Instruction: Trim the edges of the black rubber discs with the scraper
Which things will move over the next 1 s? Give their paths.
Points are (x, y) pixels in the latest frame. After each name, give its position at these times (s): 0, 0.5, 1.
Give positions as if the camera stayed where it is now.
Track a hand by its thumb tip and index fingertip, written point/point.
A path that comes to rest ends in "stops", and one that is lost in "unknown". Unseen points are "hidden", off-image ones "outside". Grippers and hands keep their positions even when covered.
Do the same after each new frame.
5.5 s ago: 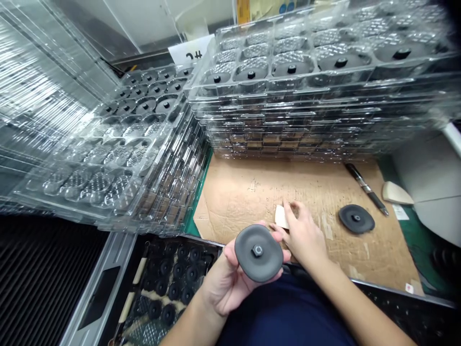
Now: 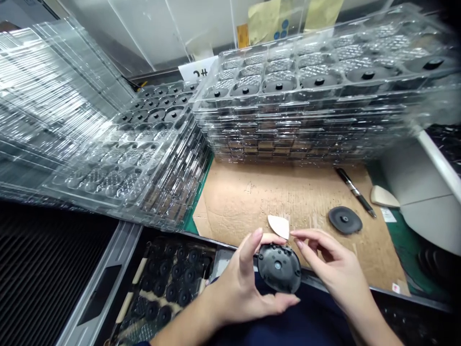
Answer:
black rubber disc: (279, 268) (261, 264) (250, 270)
left hand: (294, 310)/(259, 233) (277, 297)/(245, 217) (266, 310)/(245, 219)
right hand: (297, 243)/(292, 235) (279, 272)/(272, 261) (263, 285)/(261, 276)

